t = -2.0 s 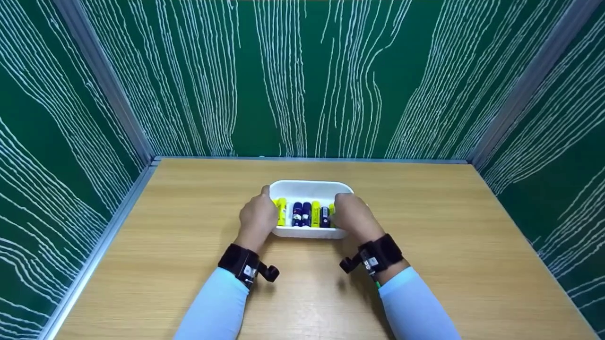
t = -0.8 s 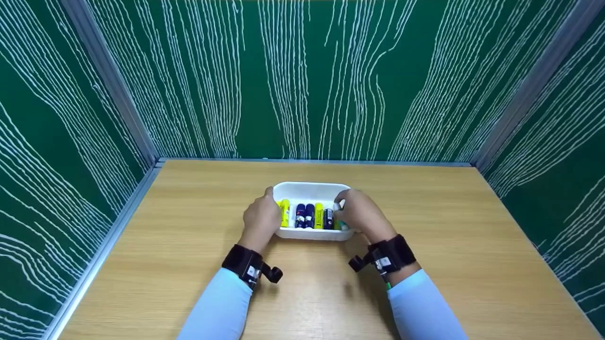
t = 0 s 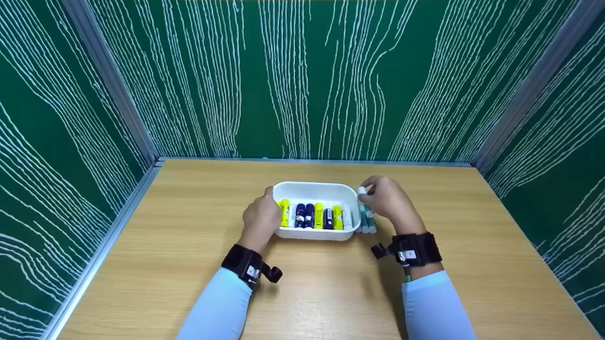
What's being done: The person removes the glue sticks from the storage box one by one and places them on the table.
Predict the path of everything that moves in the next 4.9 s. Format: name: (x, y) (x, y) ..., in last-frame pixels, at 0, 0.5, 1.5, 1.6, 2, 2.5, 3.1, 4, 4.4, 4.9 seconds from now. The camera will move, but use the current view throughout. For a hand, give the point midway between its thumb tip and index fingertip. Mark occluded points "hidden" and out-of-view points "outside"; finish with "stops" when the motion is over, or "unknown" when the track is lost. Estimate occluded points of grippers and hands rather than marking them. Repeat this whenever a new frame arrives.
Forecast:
teal and white glue stick: (366, 203) (382, 209) (377, 219) stops
right hand: (372, 192) (390, 198) (386, 210) (386, 210) (385, 208) (386, 207) (383, 194) (306, 196) (299, 202) (296, 206)

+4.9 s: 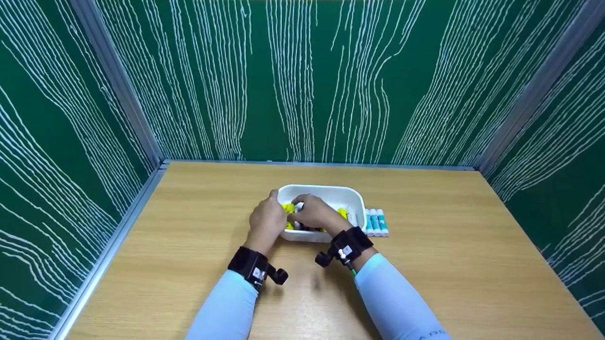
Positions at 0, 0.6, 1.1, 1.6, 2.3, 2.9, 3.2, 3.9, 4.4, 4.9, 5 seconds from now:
yellow glue stick: (290, 215) (293, 214) (295, 211) (311, 206) (347, 194) (371, 198) (382, 203) (392, 218) stops
right hand: (301, 209) (304, 208) (306, 203) (320, 194) (357, 183) (379, 185) (391, 191) (401, 207) stops

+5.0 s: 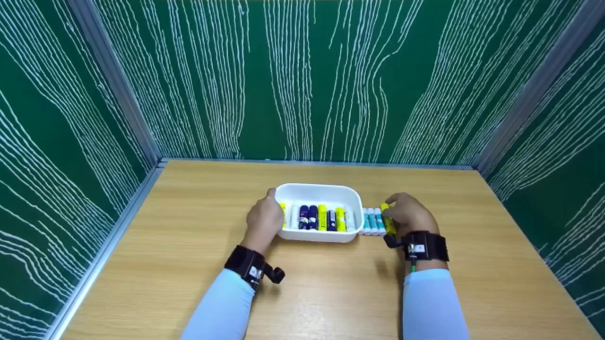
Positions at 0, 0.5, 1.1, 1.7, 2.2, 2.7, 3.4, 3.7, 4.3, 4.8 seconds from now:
right hand: (396, 208) (397, 206) (399, 203) (363, 193) (342, 206) (341, 210) (340, 210) (339, 208) (336, 210) (334, 214)

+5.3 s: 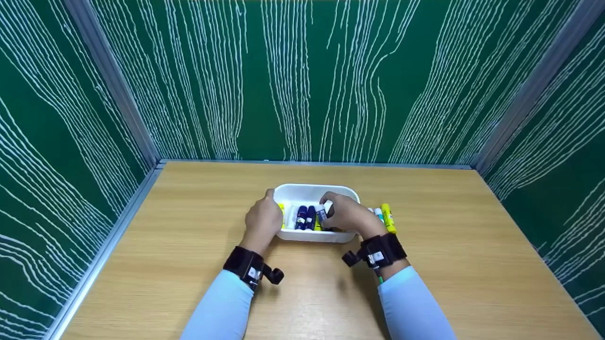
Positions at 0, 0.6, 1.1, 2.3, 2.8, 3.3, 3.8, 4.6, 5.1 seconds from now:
navy glue stick with white end: (323, 217) (331, 210) (347, 200) (396, 209) (395, 216) stops
right hand: (333, 214) (339, 202) (356, 191) (405, 199) (406, 209) (405, 208) (405, 207) (407, 201) (407, 203)

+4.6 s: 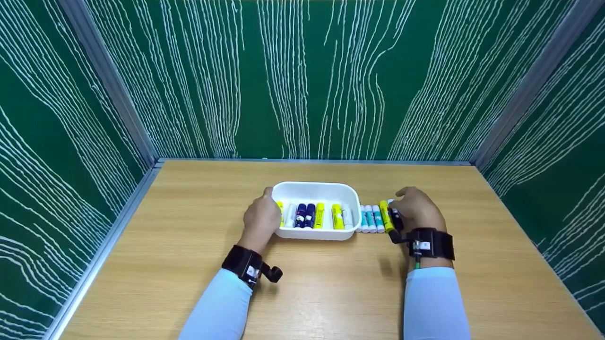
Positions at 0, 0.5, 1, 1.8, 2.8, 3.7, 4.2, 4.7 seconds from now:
right hand: (406, 199) (405, 200) (406, 199) (409, 197) (345, 195) (329, 208) stops

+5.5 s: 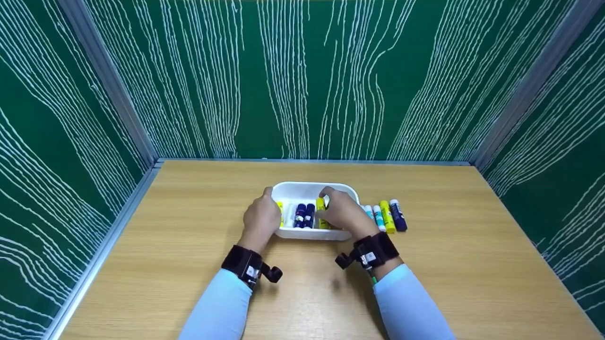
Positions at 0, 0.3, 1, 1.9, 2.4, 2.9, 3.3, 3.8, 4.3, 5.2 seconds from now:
yellow glue stick: (321, 213) (326, 209) (340, 197) (380, 195) (395, 203) (404, 207) (405, 211) (403, 214) (402, 214) (407, 215)
right hand: (330, 203) (334, 197) (350, 186) (388, 181) (404, 189) (412, 198) stops

